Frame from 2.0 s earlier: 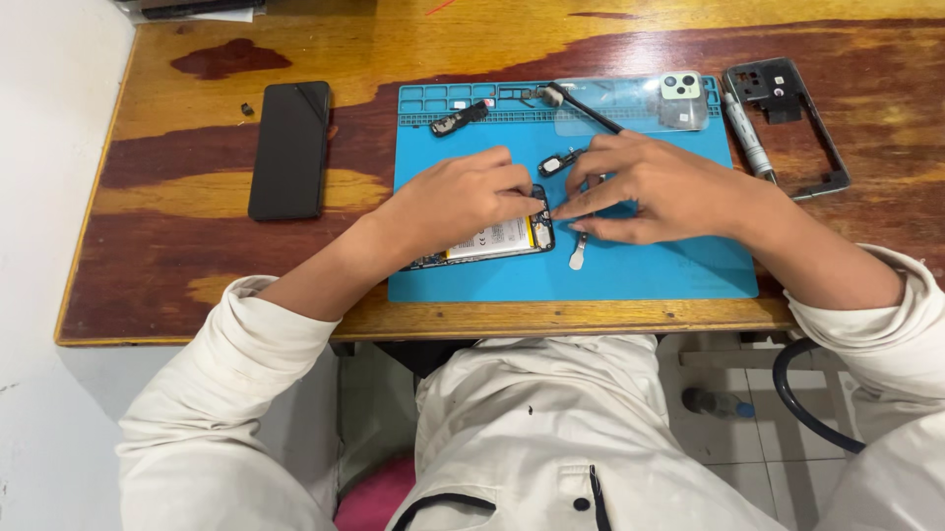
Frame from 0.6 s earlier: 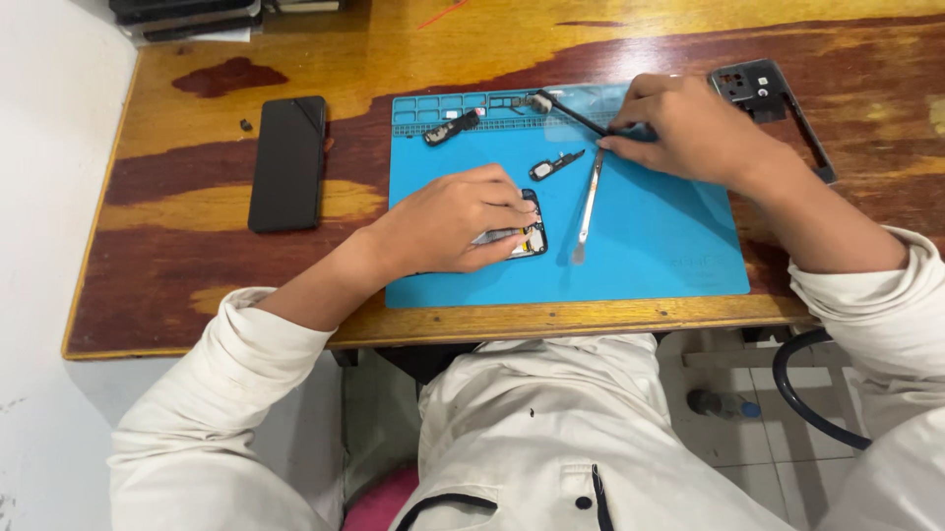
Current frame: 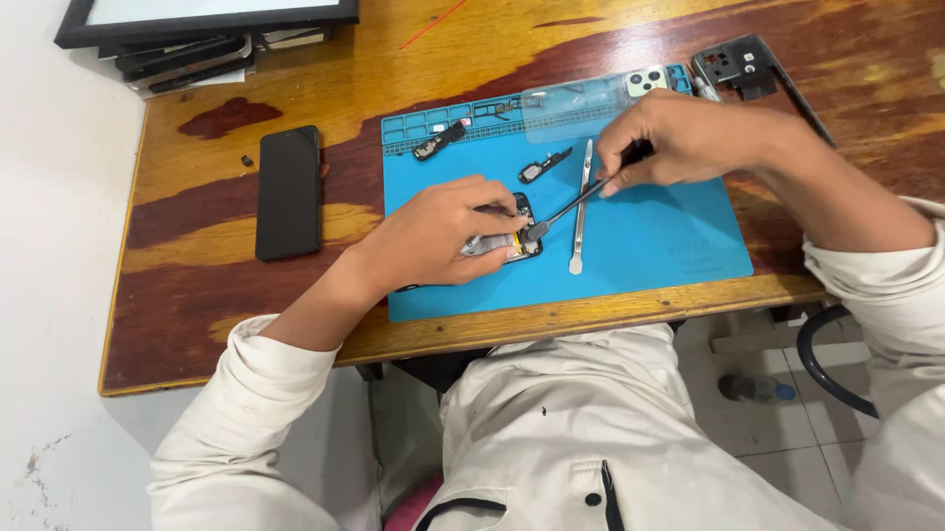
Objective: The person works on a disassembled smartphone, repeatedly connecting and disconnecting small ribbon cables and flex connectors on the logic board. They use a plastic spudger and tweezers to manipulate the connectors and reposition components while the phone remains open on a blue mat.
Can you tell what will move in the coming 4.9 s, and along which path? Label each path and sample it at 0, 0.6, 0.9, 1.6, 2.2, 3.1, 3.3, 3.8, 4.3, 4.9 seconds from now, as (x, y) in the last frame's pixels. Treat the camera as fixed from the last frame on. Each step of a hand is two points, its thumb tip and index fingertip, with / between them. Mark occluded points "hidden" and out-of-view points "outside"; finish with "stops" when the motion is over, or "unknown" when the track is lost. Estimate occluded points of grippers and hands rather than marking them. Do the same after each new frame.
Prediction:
black cleaning brush: (598, 184) (603, 194) (603, 191) (617, 180) (609, 139) (584, 167) (582, 168) (567, 170) stops
right hand: (608, 201)/(612, 190) (617, 205)/(619, 197) (620, 202)/(617, 197) (638, 192)/(642, 182) (633, 149)/(634, 136) (606, 176)/(607, 156) (606, 178)/(608, 158) (580, 226)/(562, 190) (580, 246)/(552, 221) (578, 241)/(548, 219)

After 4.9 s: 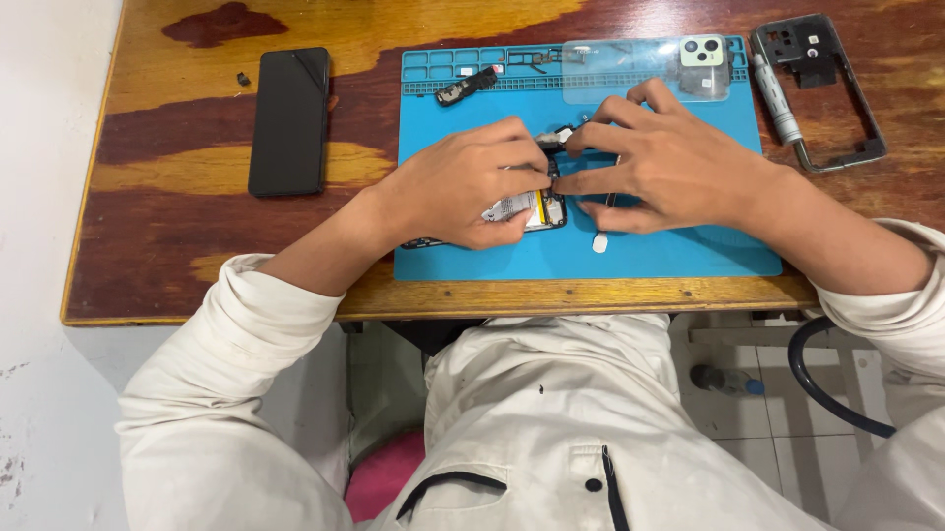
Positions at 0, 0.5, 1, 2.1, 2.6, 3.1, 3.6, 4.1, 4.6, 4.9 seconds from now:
right hand: (590, 218)/(562, 190) (601, 211)/(576, 182) (600, 222)/(565, 196) (600, 220)/(558, 193) (610, 213)/(567, 194) (610, 216)/(568, 191) (607, 219)/(565, 193) (601, 216)/(561, 197) stops

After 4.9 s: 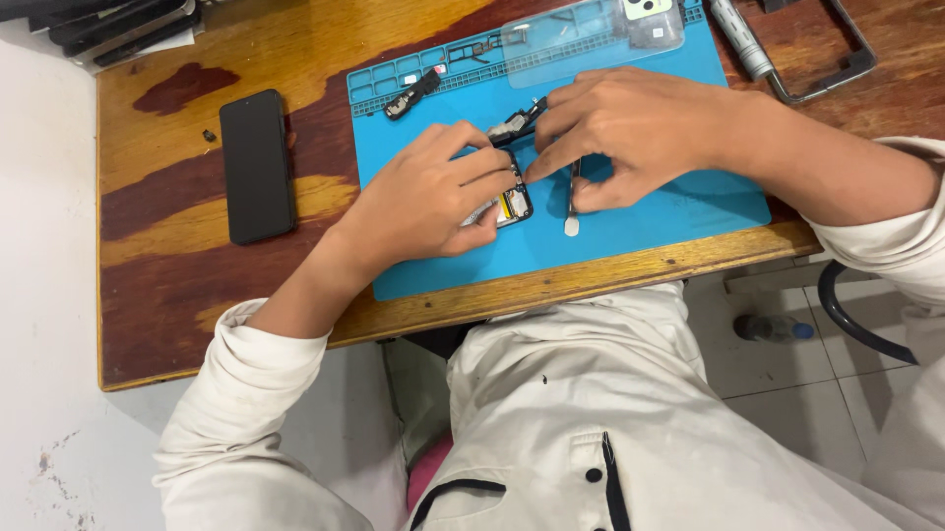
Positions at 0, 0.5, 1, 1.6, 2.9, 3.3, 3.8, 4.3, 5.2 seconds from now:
left hand: (496, 214)/(511, 183) (511, 204)/(502, 195) (498, 210)/(505, 186) (494, 213)/(503, 188) (484, 200)/(511, 181) (492, 202)/(515, 179) (491, 202)/(509, 176) (492, 255)/(460, 145) (495, 250)/(459, 176)
right hand: (582, 194)/(531, 182) (583, 196)/(537, 184) (581, 193)/(533, 179) (583, 195)/(535, 180) (588, 192)/(541, 168) (597, 184)/(541, 165) (596, 185)/(540, 162) (570, 220)/(531, 147) (540, 231)/(522, 133)

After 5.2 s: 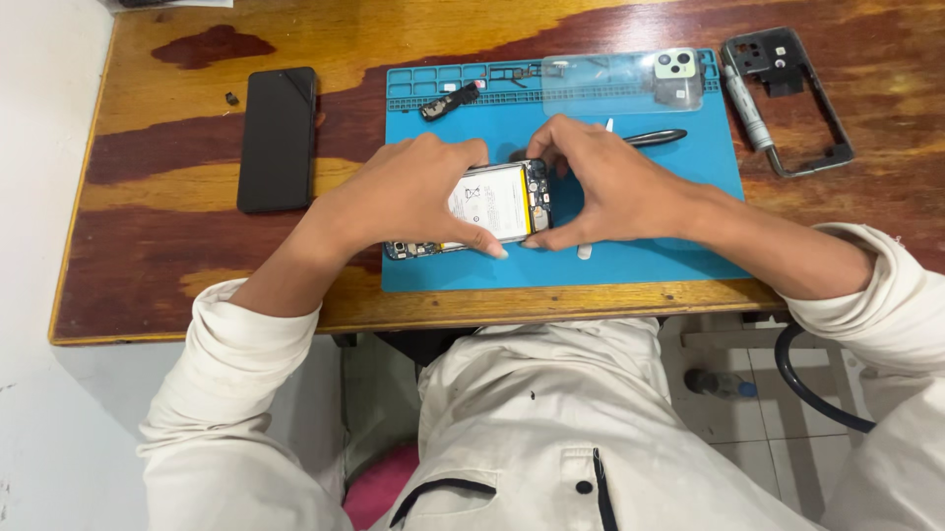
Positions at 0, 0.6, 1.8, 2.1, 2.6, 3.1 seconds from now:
opened smartphone with exposed battery: (467, 209) (490, 166) (453, 92) (455, 92) (455, 92) (485, 105)
left hand: (490, 262)/(465, 186) (454, 90)/(417, 14) (495, 87)/(490, 45) (500, 93)/(492, 51) (505, 94)/(495, 55) (527, 100)/(531, 79)
right hand: (537, 251)/(535, 157) (551, 170)/(534, 143) (547, 167)/(517, 121) (548, 150)/(516, 124) (548, 156)/(518, 130) (559, 149)/(544, 150)

